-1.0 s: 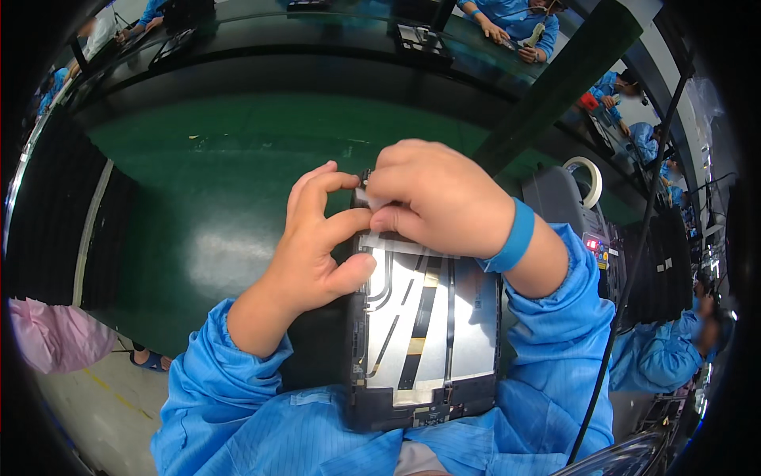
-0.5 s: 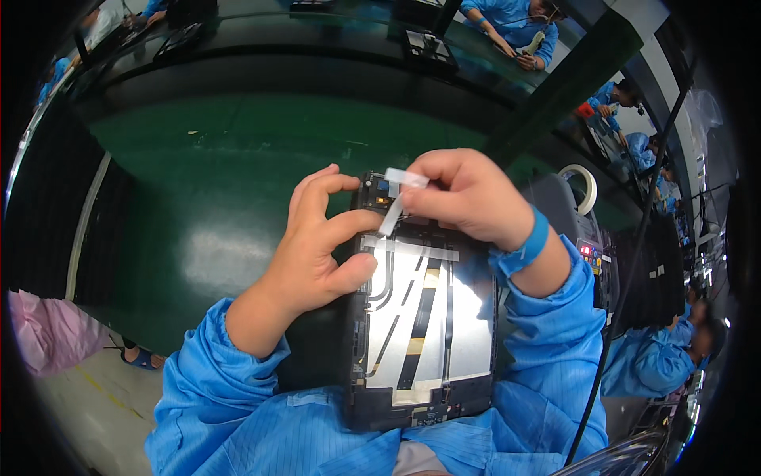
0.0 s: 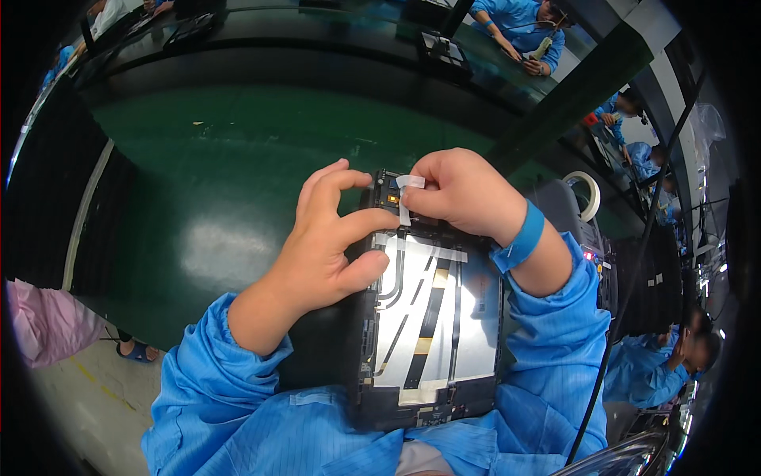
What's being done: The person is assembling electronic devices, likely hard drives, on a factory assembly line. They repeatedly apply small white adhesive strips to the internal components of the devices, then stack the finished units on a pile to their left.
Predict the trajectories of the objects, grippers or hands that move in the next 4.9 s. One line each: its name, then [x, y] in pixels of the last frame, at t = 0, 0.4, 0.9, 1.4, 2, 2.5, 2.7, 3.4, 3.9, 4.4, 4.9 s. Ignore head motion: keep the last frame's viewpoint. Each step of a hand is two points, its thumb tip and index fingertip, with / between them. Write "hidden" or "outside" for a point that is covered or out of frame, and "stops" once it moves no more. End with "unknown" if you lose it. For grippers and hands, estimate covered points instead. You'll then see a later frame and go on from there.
black tablet assembly with silver plate: [430, 303] [430, 303] [430, 303] [430, 303] [430, 303] [430, 303] [430, 303] [430, 303] [430, 303] [352, 287] [236, 223]
small white adhesive strip: [404, 211] [402, 199] [413, 203] hidden hidden hidden hidden hidden hidden [314, 135] [221, 149]
small white adhesive strip: [410, 181] [417, 182] [488, 208] [548, 233] [494, 176] [498, 214] [476, 235] [480, 231] [483, 227] [428, 175] [278, 164]
small white adhesive strip: hidden hidden hidden hidden [580, 291] [580, 291] [580, 291] [580, 291] [580, 291] [580, 291] [566, 281]
left hand: [379, 260]/[387, 224] [386, 261]/[384, 220] [420, 325]/[417, 288] [498, 253]/[513, 217] [451, 257]/[473, 233] [460, 243]/[472, 228] [462, 229]/[468, 222] [476, 231]/[471, 222] [431, 255]/[465, 202] [259, 326]/[248, 194] [194, 215]/[198, 171]
right hand: [406, 202]/[416, 197] [423, 221]/[417, 190] [433, 316]/[440, 300] [549, 250]/[545, 251] [489, 216]/[490, 188] [507, 229]/[506, 220] [490, 234]/[488, 232] [482, 233]/[497, 235] [514, 257]/[506, 249] [482, 403]/[499, 290] [574, 283]/[556, 283]

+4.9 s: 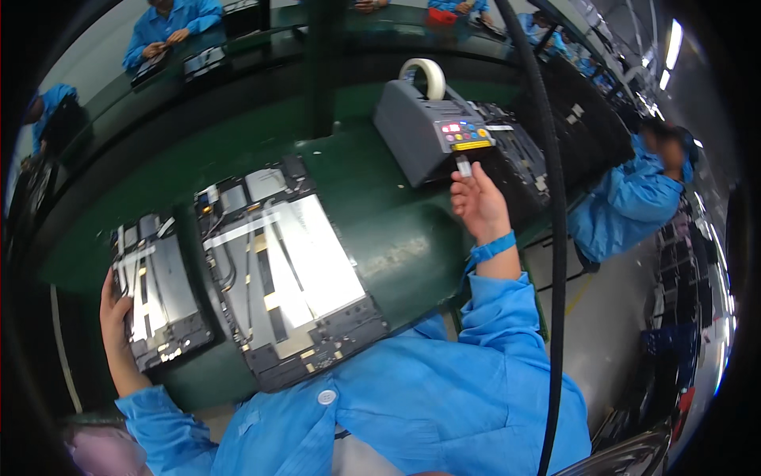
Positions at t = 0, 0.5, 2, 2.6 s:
small white adhesive strip: [464, 168] [295, 293] [207, 174] [213, 165]
small white adhesive strip: hidden [434, 167] [217, 194] [222, 184]
left hand: [127, 302]/[116, 268] [256, 339]/[233, 296] [213, 260]/[210, 231] [212, 258]/[218, 224]
right hand: [473, 165]/[455, 176] [321, 284]/[327, 286] [233, 207]/[226, 189] [237, 200]/[227, 183]

